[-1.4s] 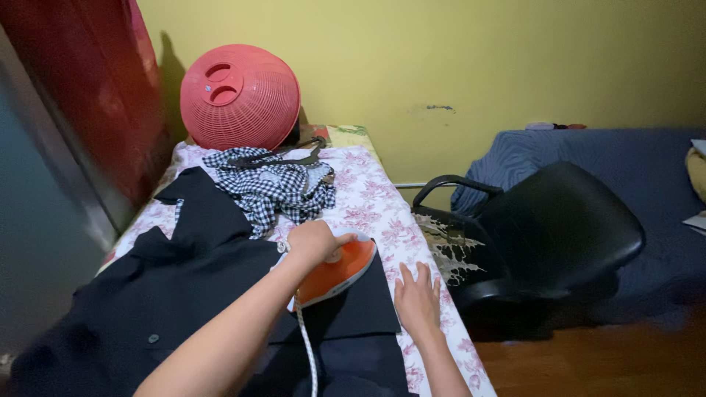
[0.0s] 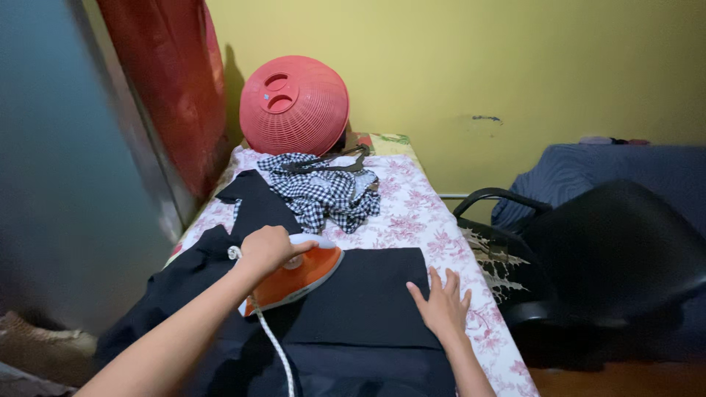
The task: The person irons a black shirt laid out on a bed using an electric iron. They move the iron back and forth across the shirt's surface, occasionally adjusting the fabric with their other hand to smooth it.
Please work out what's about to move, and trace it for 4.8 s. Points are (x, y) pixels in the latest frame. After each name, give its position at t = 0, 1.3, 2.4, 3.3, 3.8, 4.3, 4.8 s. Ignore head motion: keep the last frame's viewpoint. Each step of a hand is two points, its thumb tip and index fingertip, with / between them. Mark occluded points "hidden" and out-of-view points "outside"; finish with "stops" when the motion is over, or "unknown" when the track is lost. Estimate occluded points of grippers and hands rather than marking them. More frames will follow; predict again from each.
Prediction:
orange and white electric iron: (293, 275) (323, 267) (291, 276) (265, 288) (315, 271) (267, 282) (298, 270)
left hand: (316, 247)/(279, 250) (344, 245)/(306, 247) (314, 250)/(275, 254) (292, 265)/(247, 267) (338, 253)/(298, 254) (283, 262)/(245, 262) (322, 248)/(285, 247)

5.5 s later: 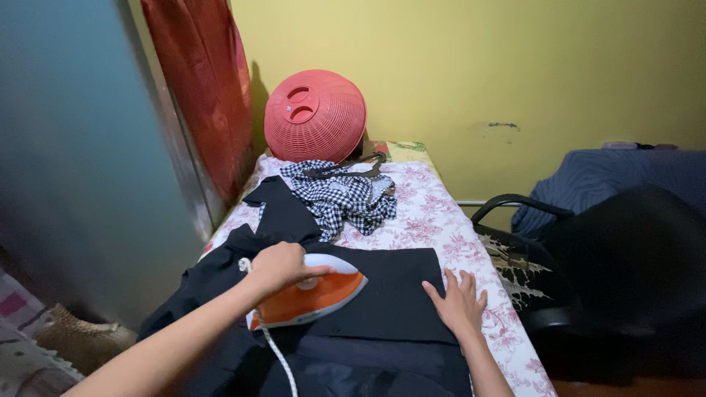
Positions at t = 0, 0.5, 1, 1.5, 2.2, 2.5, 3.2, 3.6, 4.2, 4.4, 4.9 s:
orange and white electric iron: (307, 291) (350, 270) (356, 283) (365, 291) (390, 271) (360, 298) (384, 264) (360, 272) (318, 277) (342, 272) (386, 263)
left hand: (332, 273)/(291, 272) (376, 251)/(338, 253) (378, 268)/(340, 263) (390, 276)/(349, 269) (413, 252)/(377, 252) (386, 283)/(345, 277) (405, 246)/(370, 248) (383, 250)/(349, 246) (341, 254)/(305, 254) (365, 250)/(328, 252) (407, 249)/(372, 248)
right hand: (425, 285)/(449, 271) (424, 282)/(449, 269) (436, 282)/(446, 269) (440, 284)/(446, 269) (445, 282)/(448, 267) stops

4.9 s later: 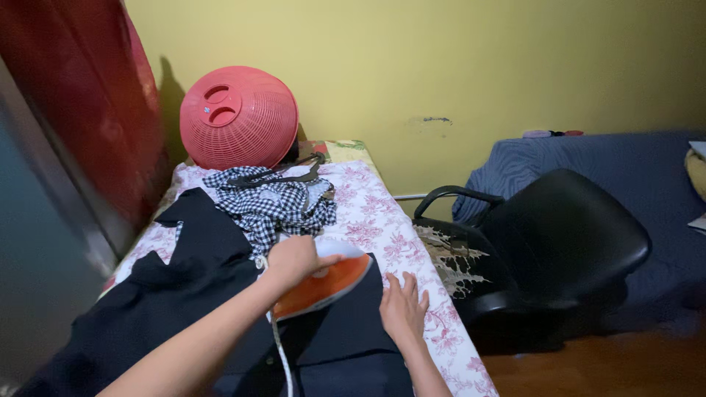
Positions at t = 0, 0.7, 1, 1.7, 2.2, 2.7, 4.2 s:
orange and white electric iron: (320, 279) (301, 337) (310, 310) (291, 292) (214, 314) (301, 285) (315, 323)
left hand: (341, 261)/(305, 264) (327, 317)/(281, 311) (335, 287)/(293, 289) (314, 267)/(275, 267) (241, 283)/(197, 293) (323, 260)/(287, 262) (205, 351)/(199, 351)
right hand: (386, 290)/(390, 274) (378, 293)/(387, 278) (378, 291)/(387, 276) (380, 291)/(389, 277) (379, 294)/(388, 280) (380, 291)/(389, 276) (298, 287)/(305, 270)

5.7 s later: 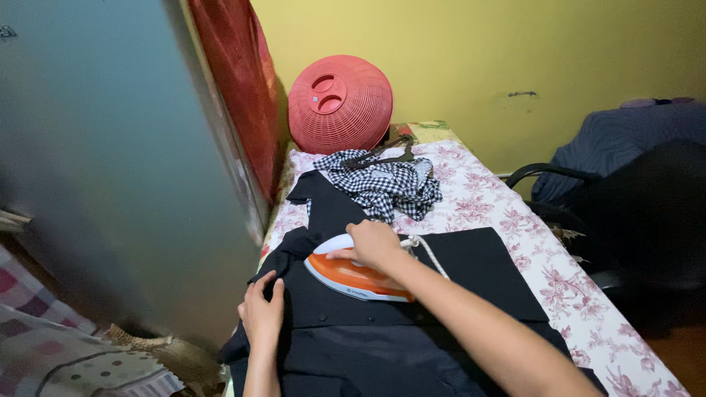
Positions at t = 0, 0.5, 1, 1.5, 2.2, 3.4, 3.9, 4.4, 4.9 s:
orange and white electric iron: (360, 272) (376, 283) (336, 265) (337, 281) (341, 273) (346, 274) (364, 283) (325, 268) (356, 287)
left hand: (279, 282)/(272, 274) (265, 290)/(259, 272) (262, 294)/(256, 271) (258, 290)/(255, 272) (254, 286)/(255, 276) (254, 287)/(249, 277) (261, 292)/(256, 276) (260, 287)/(257, 274) (262, 285)/(259, 275)
right hand: (328, 260)/(357, 240) (356, 288)/(378, 256) (299, 254)/(333, 235) (319, 285)/(343, 253) (304, 259)/(338, 241) (325, 274)/(350, 248) (341, 283)/(367, 255) (301, 266)/(329, 241) (339, 290)/(362, 258)

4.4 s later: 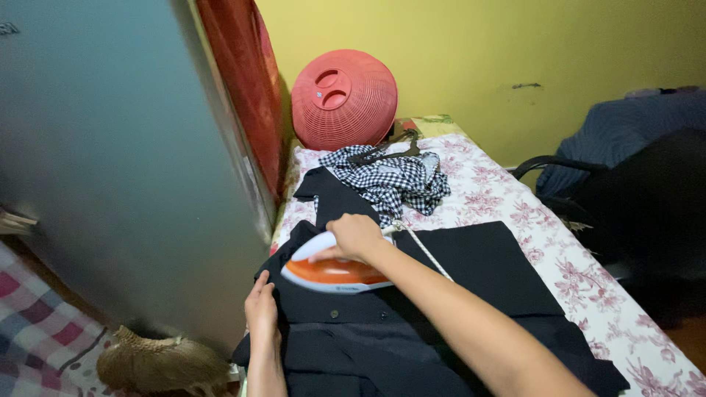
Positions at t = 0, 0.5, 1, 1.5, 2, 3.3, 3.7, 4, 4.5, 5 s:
orange and white electric iron: (336, 266) (369, 284) (336, 278) (372, 273) (379, 273) (431, 287) (369, 290) (406, 282) (509, 297) (422, 263)
right hand: (312, 263)/(339, 239) (352, 287)/(374, 255) (310, 279)/(338, 250) (339, 262)/(373, 242) (351, 263)/(383, 244) (413, 287)/(437, 258) (350, 292)/(375, 259) (379, 281)/(403, 252) (479, 282)/(512, 266) (389, 245)/(423, 232)

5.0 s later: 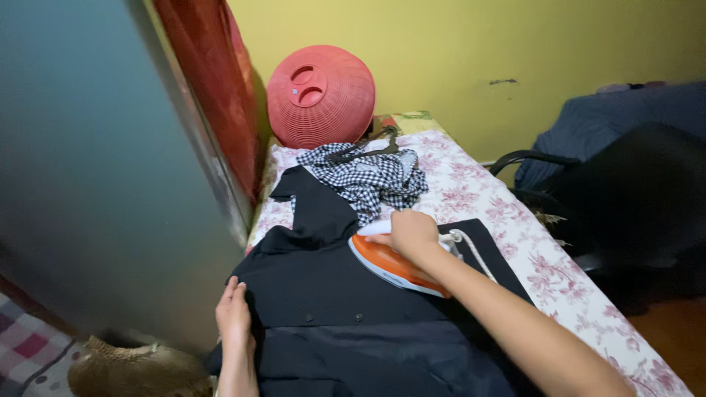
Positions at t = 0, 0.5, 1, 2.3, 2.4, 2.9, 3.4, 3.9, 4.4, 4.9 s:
orange and white electric iron: (399, 261) (433, 282) (448, 280) (417, 269) (406, 263) (410, 280) (365, 273) (330, 269) (345, 279) (310, 262)
right hand: (366, 244)/(400, 230) (399, 263)/(434, 249) (413, 258)/(451, 248) (385, 248)/(421, 239) (372, 242)/(409, 233) (387, 280)/(412, 251) (336, 270)/(366, 245) (306, 268)/(332, 240) (321, 281)/(346, 251) (274, 253)/(308, 233)

